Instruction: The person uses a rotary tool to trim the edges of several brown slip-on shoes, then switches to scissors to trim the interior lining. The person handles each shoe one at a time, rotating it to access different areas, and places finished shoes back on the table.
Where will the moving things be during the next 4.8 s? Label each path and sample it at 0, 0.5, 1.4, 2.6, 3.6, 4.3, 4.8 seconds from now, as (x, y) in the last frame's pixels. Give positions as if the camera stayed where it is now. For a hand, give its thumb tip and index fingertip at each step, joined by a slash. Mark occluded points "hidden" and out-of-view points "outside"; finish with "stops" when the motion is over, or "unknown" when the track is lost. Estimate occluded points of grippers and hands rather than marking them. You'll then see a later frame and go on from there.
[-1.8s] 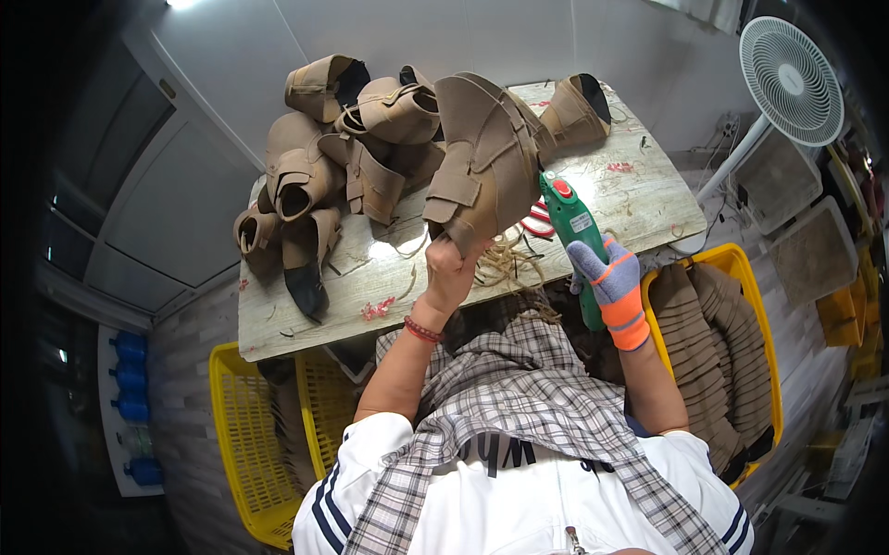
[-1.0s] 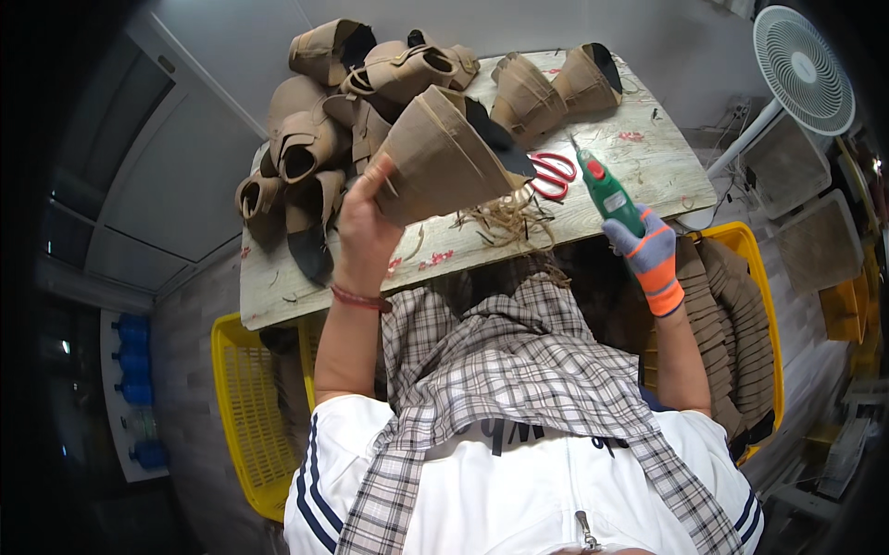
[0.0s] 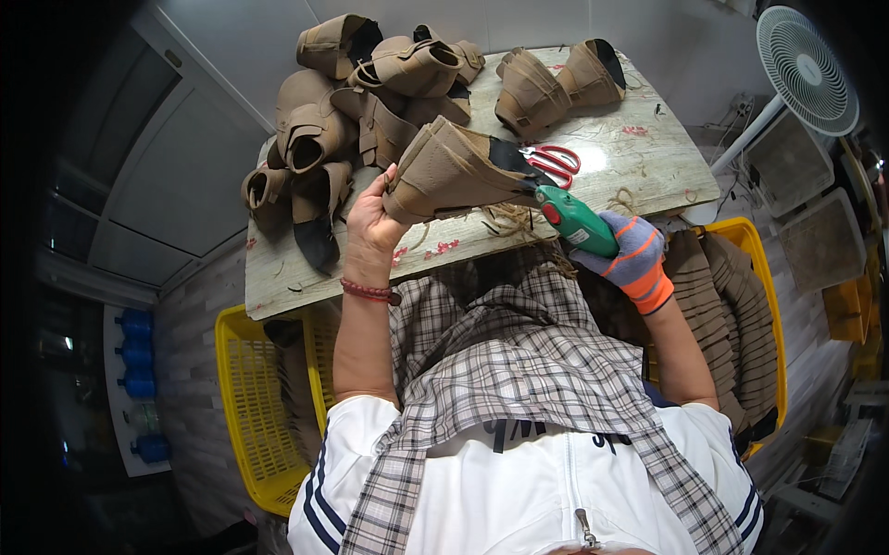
green electric cutter: (575, 222) (555, 225) (592, 186) (559, 173) (583, 211) (576, 215) (552, 209)
nested brown shoe uppers: (453, 169) (447, 160) (356, 16) (460, 109) (422, 154) (451, 159) (426, 139)
left hand: (382, 170)/(400, 159) (375, 169)/(397, 149) (349, 43)/(331, 43) (475, 185)/(469, 182) (350, 148)/(369, 136) (390, 149)/(400, 141) (371, 153)/(387, 125)
right hand: (578, 252)/(598, 218) (552, 262)/(572, 224) (585, 219)/(591, 209) (552, 201)/(559, 192) (579, 242)/(601, 211) (578, 249)/(601, 210) (547, 251)/(568, 204)

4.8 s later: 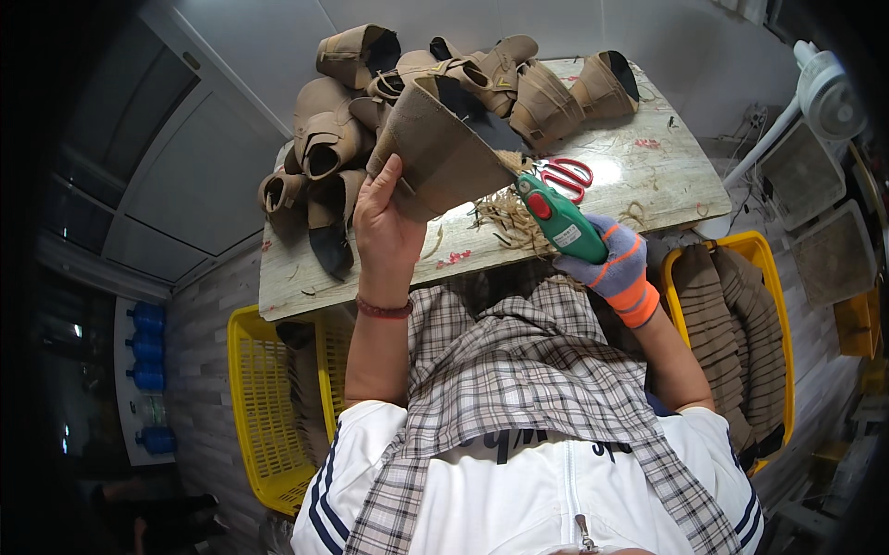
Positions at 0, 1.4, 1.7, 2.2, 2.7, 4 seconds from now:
green electric cutter: (560, 222) (609, 221) (612, 209) (569, 210) (579, 184) (585, 227)
nested brown shoe uppers: (438, 150) (427, 98) stops
nested brown shoe uppers: (546, 107) (543, 81) (536, 100) (482, 137) (484, 114) (424, 171)
left hand: (383, 164)/(399, 136) (516, 92)/(513, 91) (503, 128)/(505, 113) (441, 163)/(450, 144) (479, 205)/(477, 194) (351, 169)/(370, 160)
right hand: (554, 263)/(576, 218) (592, 247)/(602, 239) (595, 232)/(606, 230) (557, 239)/(585, 224) (568, 212)/(579, 214) (579, 256)/(608, 227)

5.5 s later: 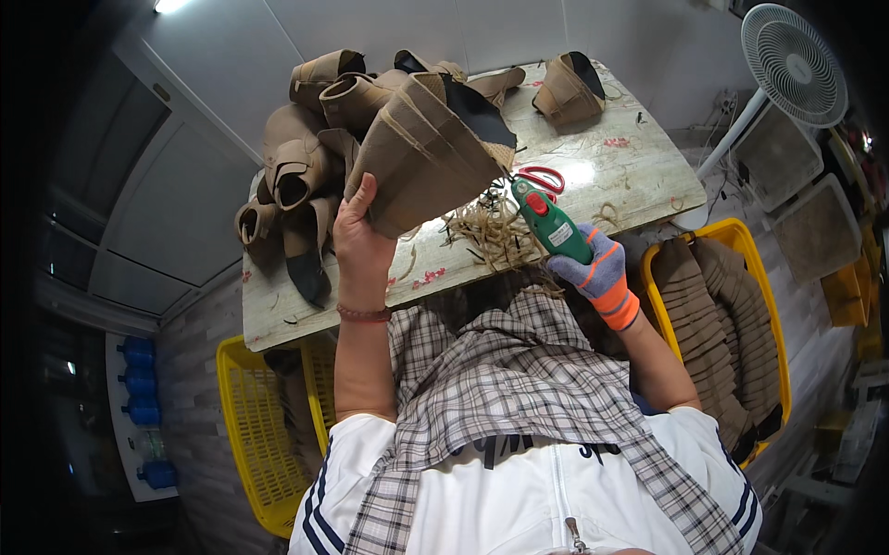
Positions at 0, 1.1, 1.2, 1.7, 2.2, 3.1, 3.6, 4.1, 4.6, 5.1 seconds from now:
green electric cutter: (551, 225) (555, 182) (549, 188) (567, 183) (590, 175) (576, 226) (562, 219) (549, 201) (588, 186) (546, 179)
nested brown shoe uppers: (428, 153) (448, 112) (447, 126) (470, 125) (476, 142) (437, 167) (439, 156) (433, 135) (433, 43) (415, 114)
left hand: (366, 178)/(381, 158) (412, 134)/(414, 115) (417, 153)/(418, 132) (473, 203)/(465, 193) (452, 225)/(453, 214) (365, 162)/(386, 151) (371, 152)/(390, 142) (382, 158)/(393, 136) (425, 69)/(413, 59) (386, 123)/(390, 113)
right hand: (546, 262)/(559, 233) (548, 214)/(563, 201) (541, 221)/(556, 205) (562, 208)/(565, 212) (593, 187)/(587, 203) (575, 257)/(597, 223) (559, 254)/(586, 214) (542, 240)/(556, 207) (582, 214)/(586, 208) (540, 211)/(554, 198)

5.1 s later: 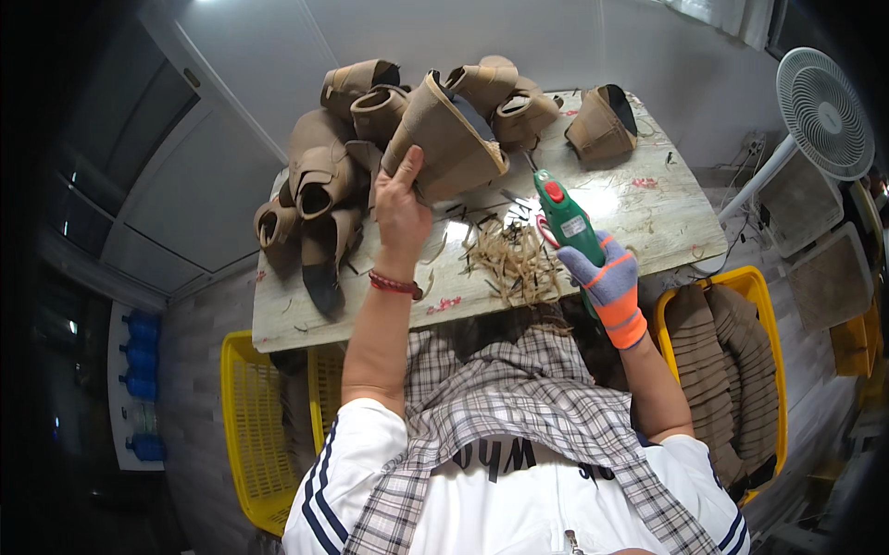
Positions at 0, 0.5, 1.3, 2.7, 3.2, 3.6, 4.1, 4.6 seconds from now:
green electric cutter: (568, 222) (554, 247) (580, 227) (577, 277) (559, 274) (552, 261) (629, 247) (671, 266)
nested brown shoe uppers: (444, 142) (461, 178) (486, 171) (453, 211) (446, 204) (443, 190) (428, 62) (476, 77)
left hand: (414, 149)/(418, 138) (437, 190)/(439, 172) (462, 263)/(458, 262) (397, 198)/(419, 190) (376, 195)/(404, 175) (411, 221)/(415, 190) (424, 84)/(414, 72) (490, 73)/(477, 55)
right hand: (559, 256)/(574, 241) (545, 284)/(564, 260) (584, 245)/(579, 257) (574, 308)/(598, 272) (554, 311)/(579, 270) (547, 302)/(564, 267) (615, 280)/(623, 272) (656, 288)/(662, 283)

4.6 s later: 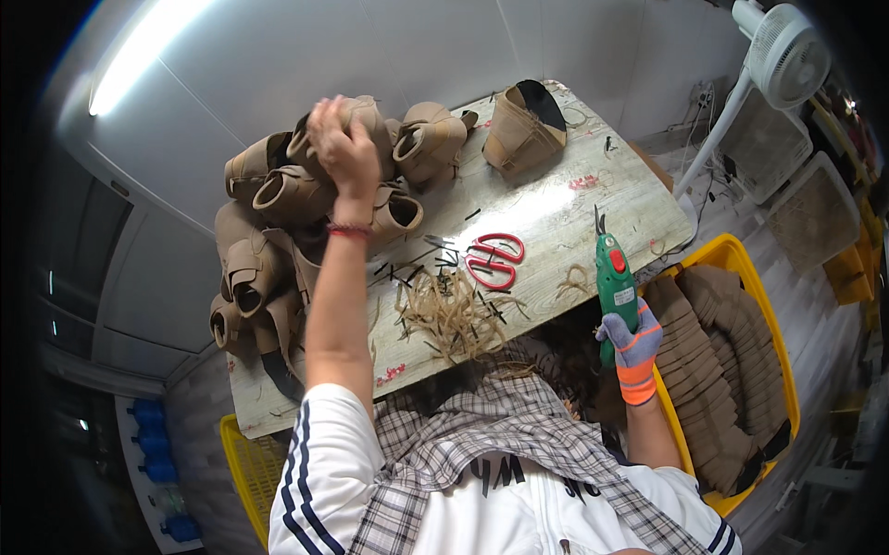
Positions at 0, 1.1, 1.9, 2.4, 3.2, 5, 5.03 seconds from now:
green electric cutter: (615, 284) (604, 296) (534, 322) (530, 303) (576, 262) (505, 333) (503, 330)
nested brown shoe uppers: (354, 128) (331, 156) stops
nested brown shoe uppers: (525, 129) (474, 170) (433, 270) (408, 247) (428, 278) (361, 304) (356, 304)
left hand: (366, 119)/(347, 103) (464, 201)/(460, 186) (386, 275)/(398, 256) (430, 309)/(412, 287) (417, 343)/(411, 316) (331, 334)/(332, 290) (332, 336)/(332, 292)
right hand: (600, 315)/(609, 304) (591, 326)/(600, 317) (523, 358)/(549, 328) (521, 335)/(534, 327) (585, 283)/(575, 297) (500, 379)/(518, 339) (499, 377)/(516, 338)

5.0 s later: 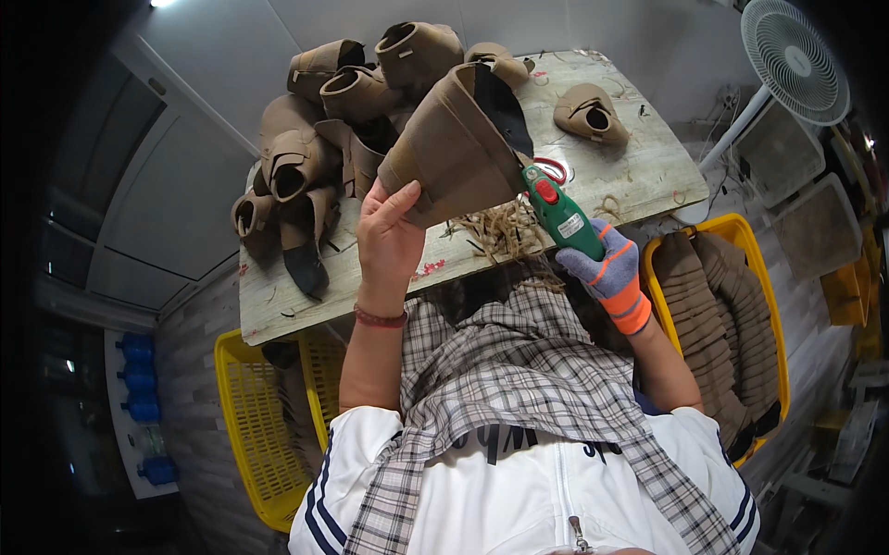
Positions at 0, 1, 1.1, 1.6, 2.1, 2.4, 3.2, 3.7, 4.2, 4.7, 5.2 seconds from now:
green electric cutter: (561, 215) (586, 186) (577, 185) (534, 198) (543, 190) (543, 206) (566, 168) (595, 200) (574, 230) (559, 229) (538, 223)
nested brown shoe uppers: (453, 146) (317, 13) (299, 12) (423, 132) (438, 130) (441, 142) (459, 120) (423, 160) (422, 174) (436, 178) (416, 165)
left hand: (408, 185)/(414, 148) (306, 15)/(303, 8) (287, 20)/(286, 12) (378, 160)/(378, 139) (427, 173)/(419, 153) (416, 166)/(411, 147) (472, 214)/(462, 209) (347, 165)/(377, 148) (350, 175)/(370, 162) (374, 175)/(396, 164) (369, 188)/(378, 158)
right hand: (555, 256)/(569, 229) (581, 223)/(586, 213) (573, 222)/(579, 211) (529, 238)/(547, 208) (534, 233)/(551, 208) (536, 245)/(556, 215) (573, 192)/(567, 203) (588, 233)/(604, 211) (574, 262)/(595, 225) (561, 265)/(582, 223) (534, 266)/(552, 225)

